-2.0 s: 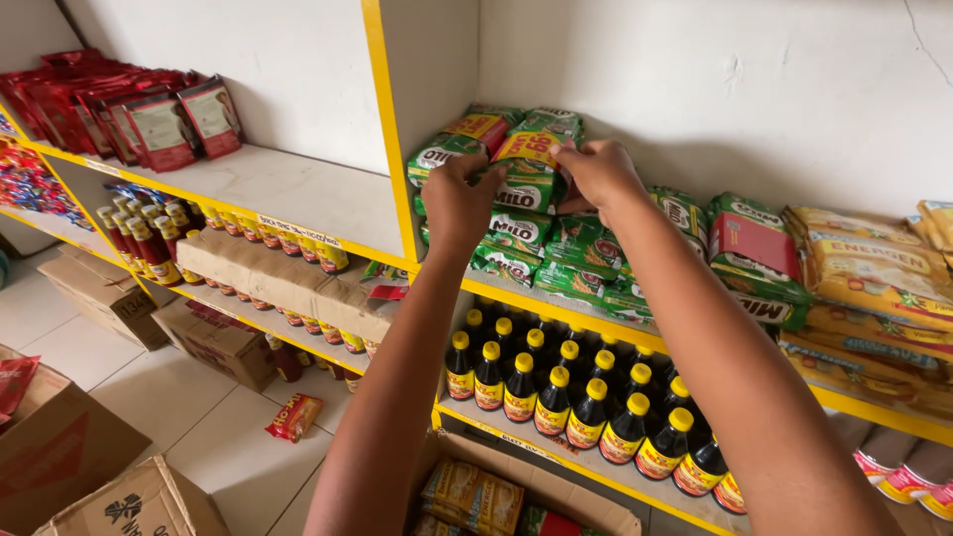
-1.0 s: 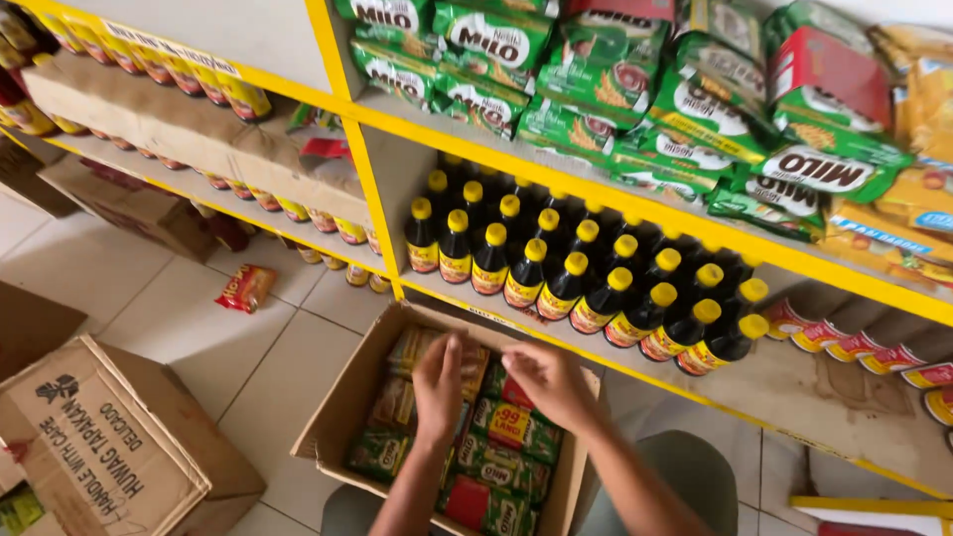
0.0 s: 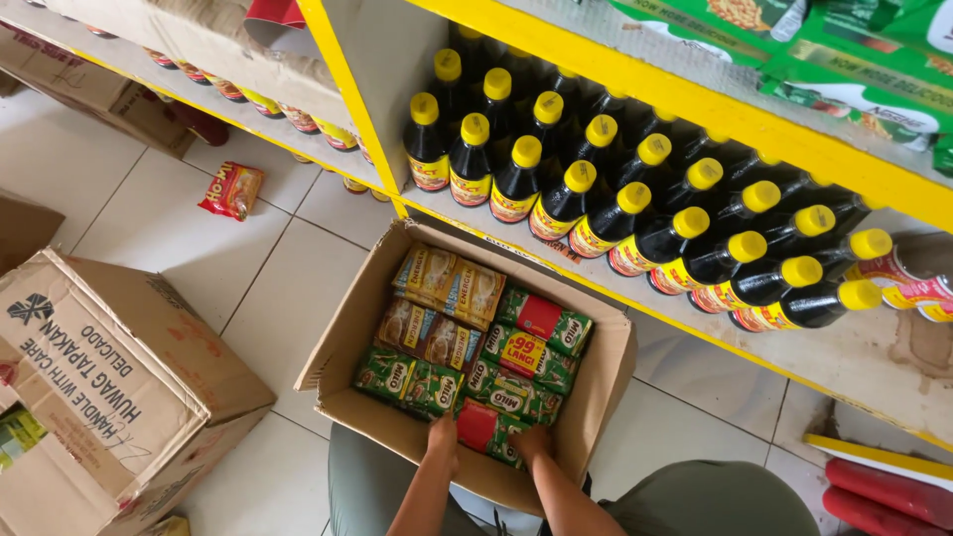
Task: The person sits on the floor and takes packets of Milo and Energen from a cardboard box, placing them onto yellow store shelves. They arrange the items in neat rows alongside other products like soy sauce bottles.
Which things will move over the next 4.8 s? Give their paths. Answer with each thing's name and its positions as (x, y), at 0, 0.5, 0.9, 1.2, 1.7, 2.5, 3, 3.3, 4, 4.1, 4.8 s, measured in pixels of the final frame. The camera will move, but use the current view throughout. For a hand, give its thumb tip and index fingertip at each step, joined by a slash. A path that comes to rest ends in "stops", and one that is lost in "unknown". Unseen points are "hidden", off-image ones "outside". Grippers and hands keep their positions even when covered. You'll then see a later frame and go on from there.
green Milo pack with red and yellow promo band: (488, 430) (493, 433) (493, 432) (493, 413) (491, 409) (489, 381) (726, 449) hidden hidden hidden hidden
left hand: (449, 410)/(454, 416) (463, 414)/(462, 418) (464, 413)/(465, 421) (474, 394)/(484, 408) (478, 415)/(485, 400) (468, 428)/(453, 382) (570, 408)/(521, 212) unknown
right hand: (506, 437)/(524, 429) (508, 435)/(533, 425) (499, 441)/(514, 427) (498, 437)/(508, 402) (497, 472)/(500, 436) (531, 416)/(526, 375) (823, 373)/(759, 234) unknown

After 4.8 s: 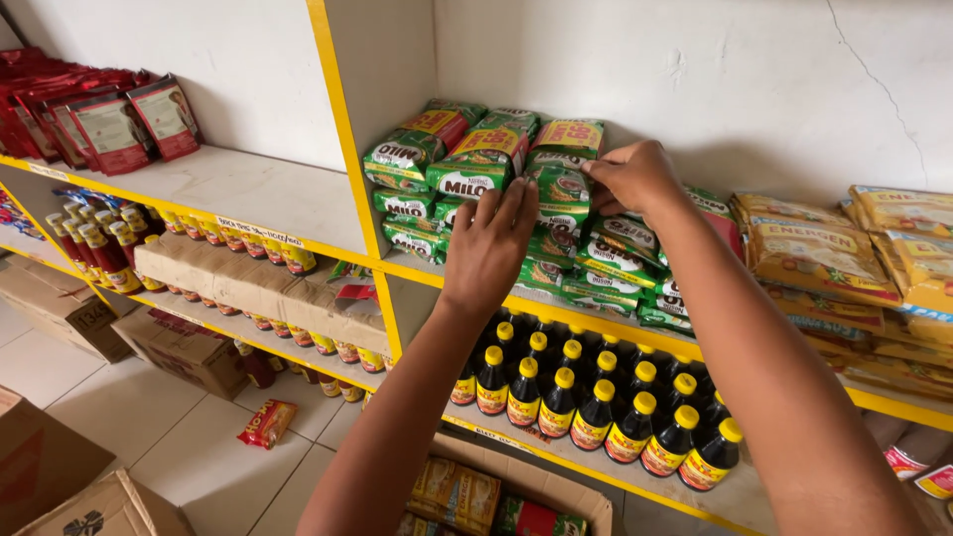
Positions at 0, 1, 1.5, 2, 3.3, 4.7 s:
plain green Milo pack: hidden outside outside outside outside (493, 452)
left hand: (515, 228)/(529, 181) outside outside outside outside unknown
right hand: (586, 165)/(590, 176) outside outside outside outside (558, 484)/(536, 445)

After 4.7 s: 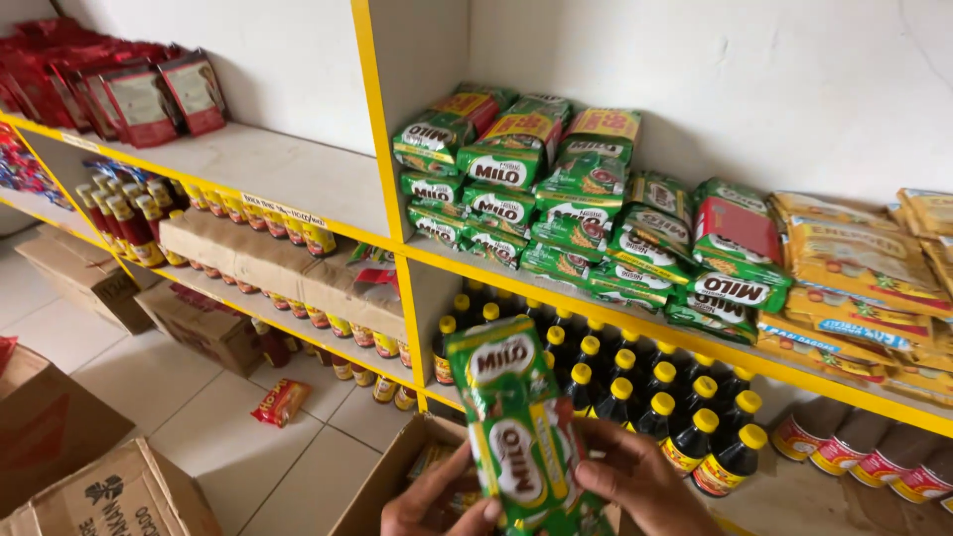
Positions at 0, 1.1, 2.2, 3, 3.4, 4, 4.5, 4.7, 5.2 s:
plain green Milo pack: (521, 432) (689, 191) (669, 215) stops
right hand: (588, 468)/(564, 428) (720, 180)/(709, 184) (742, 214)/(738, 198) outside outside outside outside outside/(503, 534) outside/(525, 523)

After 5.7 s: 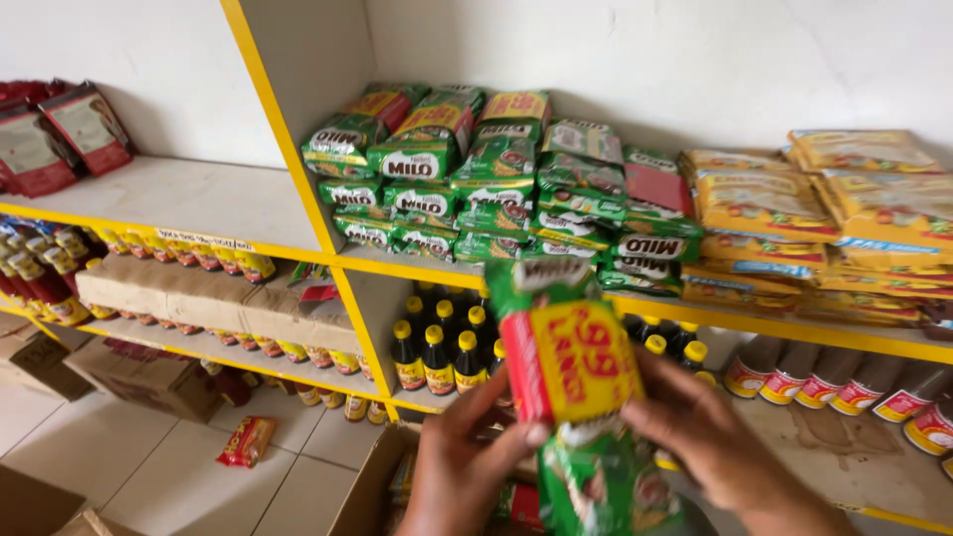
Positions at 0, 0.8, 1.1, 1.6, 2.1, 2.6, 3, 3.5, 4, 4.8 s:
green Milo pack with 99 LANG band: (581, 390) (676, 149) (671, 154) (662, 161) (653, 185) stops
green Milo pack with red band: (531, 501) (531, 501) (531, 501) (531, 501) (531, 501) (531, 501) (523, 509) (528, 534) outside (463, 520)
left hand: (541, 430)/(518, 362) (650, 221)/(672, 159) (626, 209)/(666, 158) (632, 205)/(650, 161) (561, 401)/(574, 366) outside outside outside outside outside
right hand: (633, 406)/(605, 354) (699, 133)/(686, 146) (689, 132)/(693, 151) (687, 145)/(696, 154) (661, 261)/(660, 252) (506, 511)/(503, 504) (542, 521)/(543, 496) outside/(547, 519) outside (480, 531)/(473, 518)

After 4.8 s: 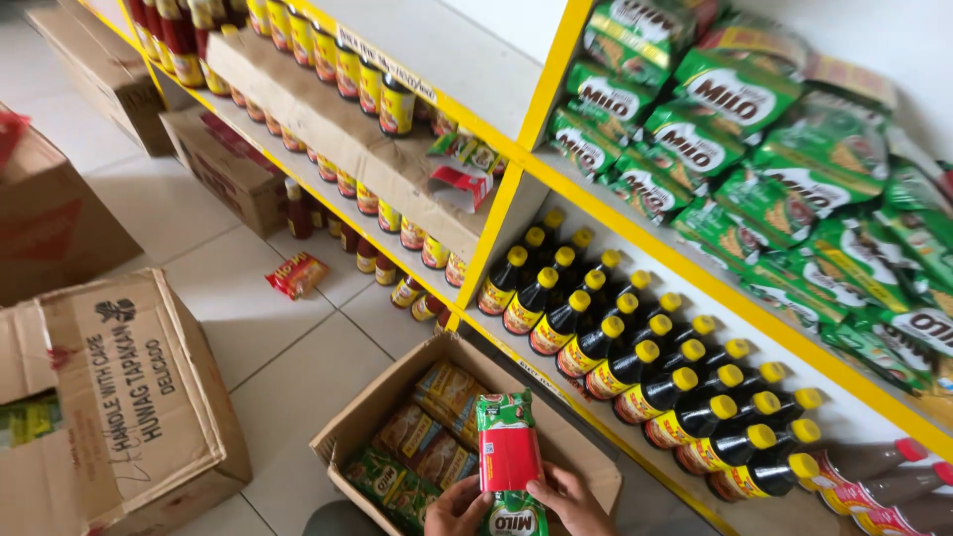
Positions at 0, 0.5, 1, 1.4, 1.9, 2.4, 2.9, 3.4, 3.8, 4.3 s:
green Milo pack with red band: (509, 462) (569, 405) outside outside outside stops
left hand: (488, 494)/(482, 477) (529, 466)/(516, 407) (777, 40)/(747, 4) outside (660, 23)/outside (544, 263)/(543, 230) (391, 437)/(396, 436) (355, 494)/(374, 487) (352, 499)/(373, 491) (392, 483)/(399, 490)
right hand: (531, 484)/(520, 465) (619, 442)/(594, 395) outside/(853, 1) outside outside (826, 33)/(802, 19) (496, 446)/(485, 440) (441, 498)/(440, 510) (432, 488)/(419, 496) (426, 481)/(416, 491)

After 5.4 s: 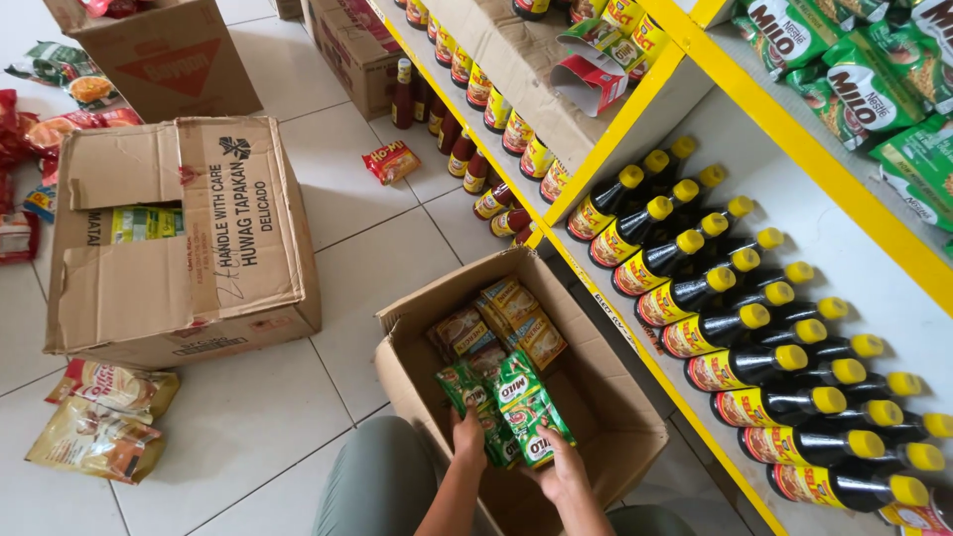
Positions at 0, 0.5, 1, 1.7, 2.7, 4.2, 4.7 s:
green Milo sachet bundle: (529, 406) (536, 415) (556, 406) (859, 375) outside hidden hidden
green Milo sachet bundle: (474, 405) (484, 456) (482, 440) hidden hidden (483, 458) (472, 468)
left hand: (472, 398)/(468, 394) (485, 429)/(485, 433) (532, 412)/(534, 398) (767, 381)/(759, 327) outside (450, 415)/(459, 432) (439, 421)/(443, 432)
right hand: (541, 427)/(538, 420) (569, 437)/(562, 432) (580, 439)/(569, 421) (841, 397)/(815, 347) outside (499, 442)/(502, 435) (471, 471)/(469, 451)

